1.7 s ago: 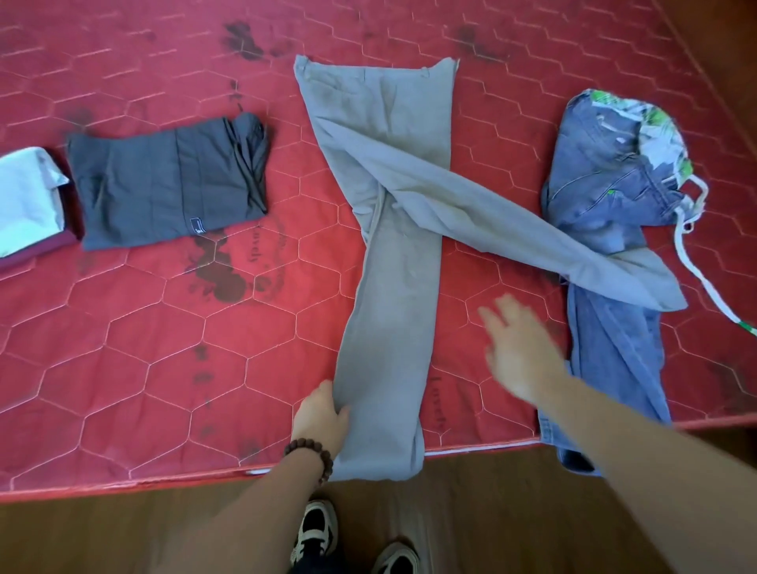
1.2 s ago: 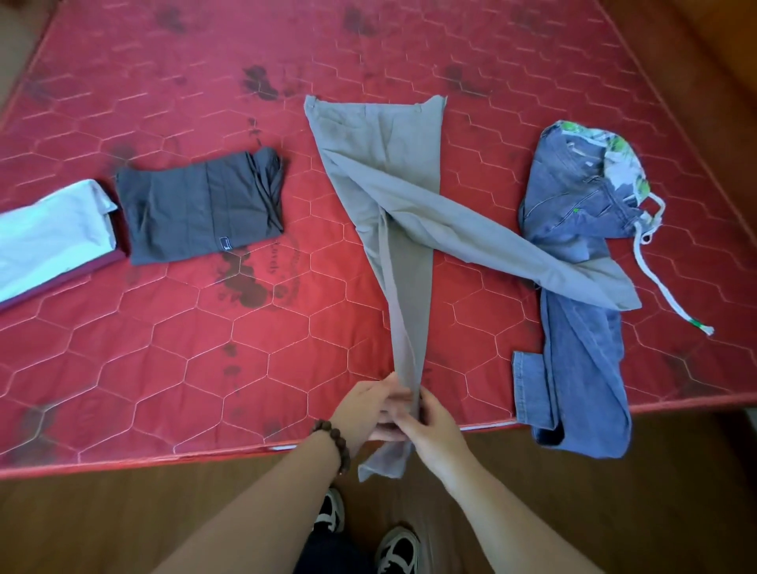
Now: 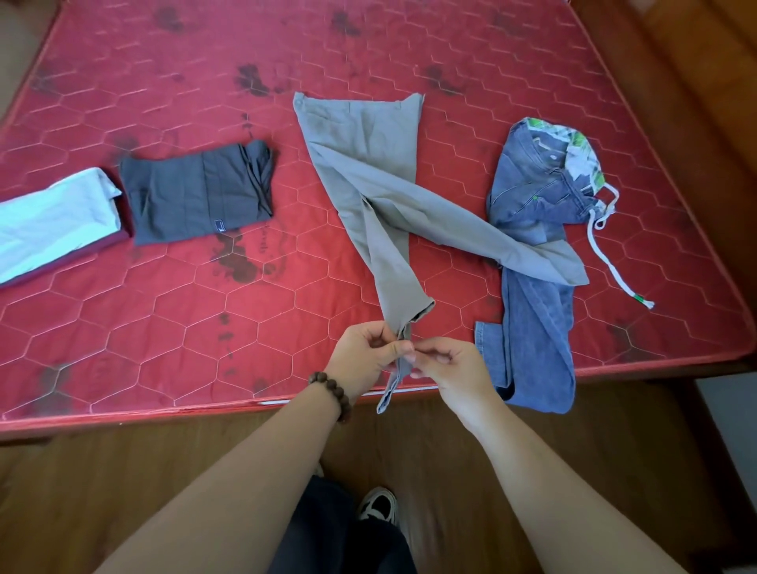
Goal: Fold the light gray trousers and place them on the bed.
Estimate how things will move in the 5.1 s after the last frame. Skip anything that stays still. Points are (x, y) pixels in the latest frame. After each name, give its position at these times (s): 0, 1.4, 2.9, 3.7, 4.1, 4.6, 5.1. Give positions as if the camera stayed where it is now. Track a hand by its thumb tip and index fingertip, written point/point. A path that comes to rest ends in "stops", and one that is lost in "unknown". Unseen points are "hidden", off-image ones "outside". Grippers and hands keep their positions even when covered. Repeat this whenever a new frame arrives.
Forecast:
light gray trousers: (383, 221) (377, 230) (384, 232) (368, 215) (368, 217) (368, 219) (370, 225)
left hand: (410, 342)/(398, 352) (363, 388)/(374, 372) (372, 369)/(350, 346) (336, 260)/(330, 266) (352, 283)/(351, 294) (362, 314)/(353, 324) (360, 316)/(352, 320)
right hand: (406, 350)/(401, 347) (485, 398)/(471, 368) (438, 363)/(437, 347) (412, 256)/(418, 261) (405, 277)/(413, 286) (403, 303)/(410, 318) (407, 312)/(420, 314)

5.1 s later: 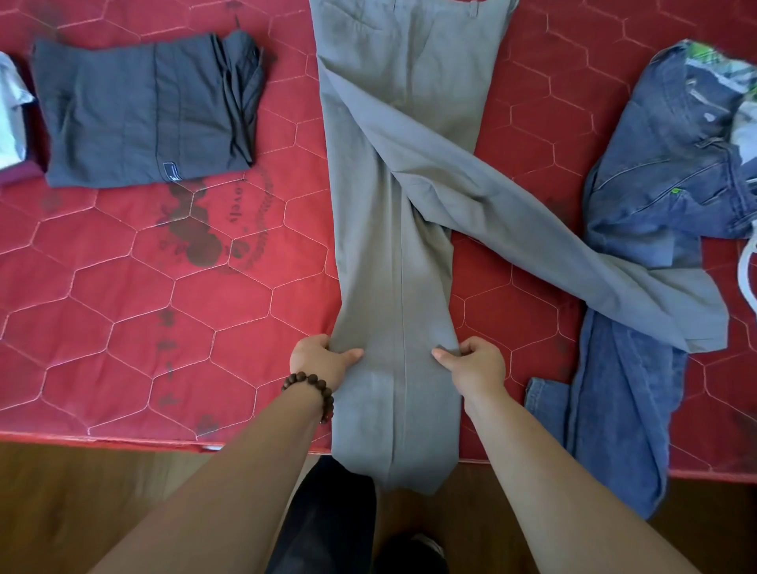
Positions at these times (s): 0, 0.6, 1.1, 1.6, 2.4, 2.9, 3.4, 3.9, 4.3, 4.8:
left hand: (361, 347)/(349, 349) (346, 343)/(336, 349) (359, 272)/(348, 282) (347, 311)/(342, 316) (342, 455)/(330, 470) (371, 300)/(370, 268) (382, 290)/(368, 255) (448, 269)/(429, 247) (409, 331)/(419, 333) (438, 389)/(441, 386)
right hand: (432, 350)/(451, 359) (434, 352)/(450, 351) (433, 287)/(448, 293) (431, 316)/(442, 328) (453, 479)/(459, 476) (427, 315)/(425, 282) (423, 275)/(428, 254) (531, 276)/(532, 273) (461, 332)/(458, 317) (481, 374)/(494, 356)

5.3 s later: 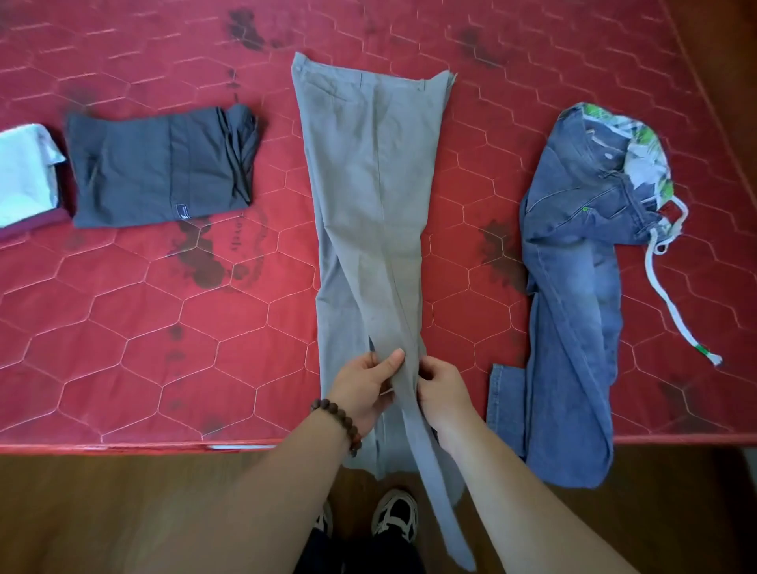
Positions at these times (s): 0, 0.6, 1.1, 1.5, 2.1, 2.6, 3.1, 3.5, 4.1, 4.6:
light gray trousers: (375, 249) (371, 241) (370, 243) (368, 242) (370, 242) (369, 245) (366, 251) (361, 262) (367, 276) (374, 272)
left hand: (402, 354)/(411, 357) (371, 329)/(376, 332) (369, 334)/(361, 355) (373, 317)/(358, 343) (319, 293)/(328, 332) (343, 331)/(341, 356) (359, 420)/(353, 416) (316, 423)/(312, 439) (346, 467)/(342, 479) (337, 455)/(329, 457)
right hand: (395, 364)/(388, 364) (432, 331)/(420, 345) (401, 342)/(410, 361) (421, 332)/(416, 362) (417, 321)/(417, 346) (402, 348)/(394, 362) (388, 412)/(383, 414) (389, 434)/(389, 448) (420, 473)/(419, 500) (440, 480)/(438, 480)

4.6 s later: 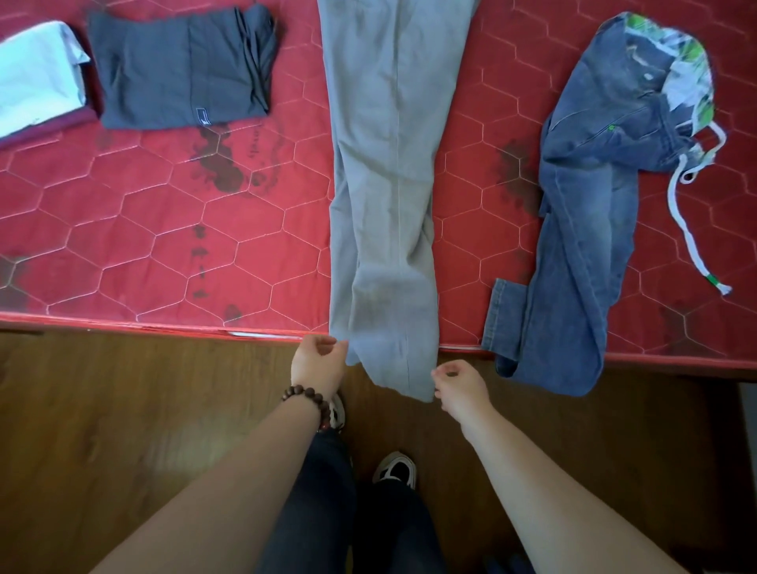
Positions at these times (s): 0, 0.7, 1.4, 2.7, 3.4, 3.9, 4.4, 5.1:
light gray trousers: (386, 178) (388, 168) (388, 157) (383, 160) (386, 165) (382, 158) (380, 160) (383, 167)
left hand: (342, 336)/(335, 339) (371, 219)/(370, 224) (366, 212)/(363, 222) (343, 190)/(348, 195) (347, 145)/(348, 148) (347, 165)/(350, 188) (345, 307)/(344, 314) (361, 232)/(355, 198)
right hand: (435, 369)/(433, 369) (419, 217)/(421, 233) (412, 209)/(404, 207) (399, 214)/(398, 217) (413, 152)/(415, 160) (399, 180)/(411, 222) (391, 337)/(390, 333) (375, 242)/(382, 215)

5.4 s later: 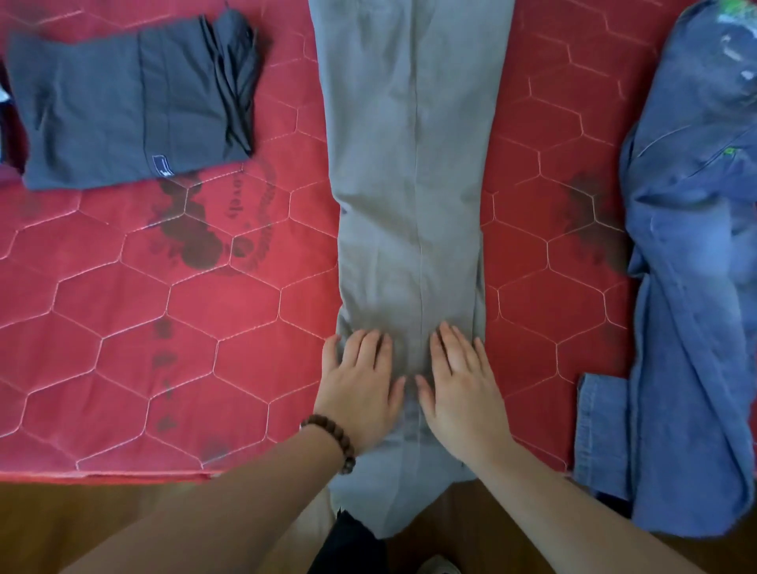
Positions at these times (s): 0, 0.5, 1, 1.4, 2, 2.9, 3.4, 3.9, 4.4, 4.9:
light gray trousers: (410, 211) (410, 211) (410, 211) (410, 211) (409, 226) (415, 132) (412, 136) (412, 139) (412, 146) (411, 153)
left hand: (397, 375)/(381, 350) (376, 249)/(372, 211) (384, 399)/(386, 345) (314, 452)/(362, 419) (350, 401)/(384, 391) (396, 144)/(391, 155) (380, 180)/(386, 196) (375, 168)/(385, 185) (374, 253)/(380, 269) (380, 220)/(379, 234)
right hand: (423, 371)/(436, 340) (421, 257)/(430, 224) (406, 402)/(405, 354) (493, 457)/(454, 417) (466, 404)/(414, 405) (451, 134)/(447, 140) (443, 203)/(437, 212) (458, 178)/(450, 191) (445, 281)/(442, 285) (445, 211)/(441, 220)

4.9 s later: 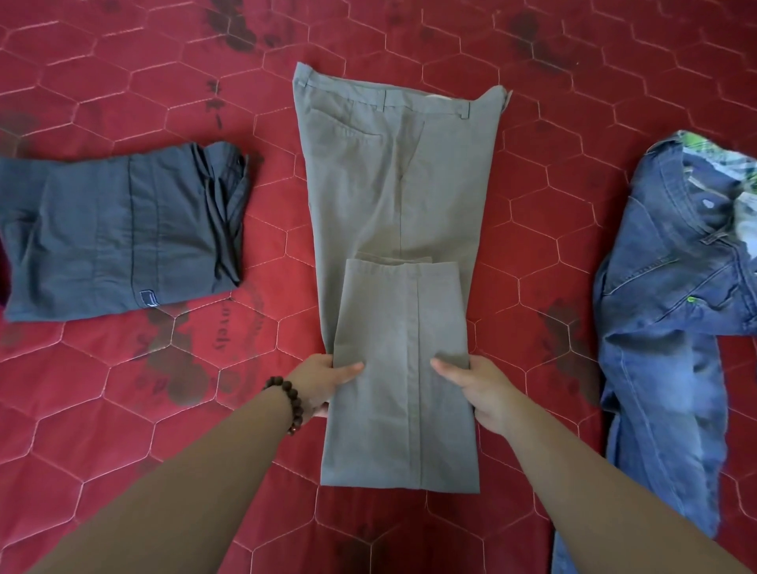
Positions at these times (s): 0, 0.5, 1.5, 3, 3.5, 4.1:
light gray trousers: (397, 286) (395, 299) (395, 309) (396, 237) (394, 248) (399, 248)
left hand: (367, 365)/(366, 369) (348, 402)/(338, 417) (332, 430)/(353, 389) (352, 282)/(351, 306) (358, 250)/(345, 256) (397, 257)/(382, 219)
right hand: (429, 359)/(425, 359) (442, 409)/(454, 410) (443, 456)/(425, 413) (438, 308)/(436, 318) (446, 268)/(450, 286) (410, 256)/(427, 230)

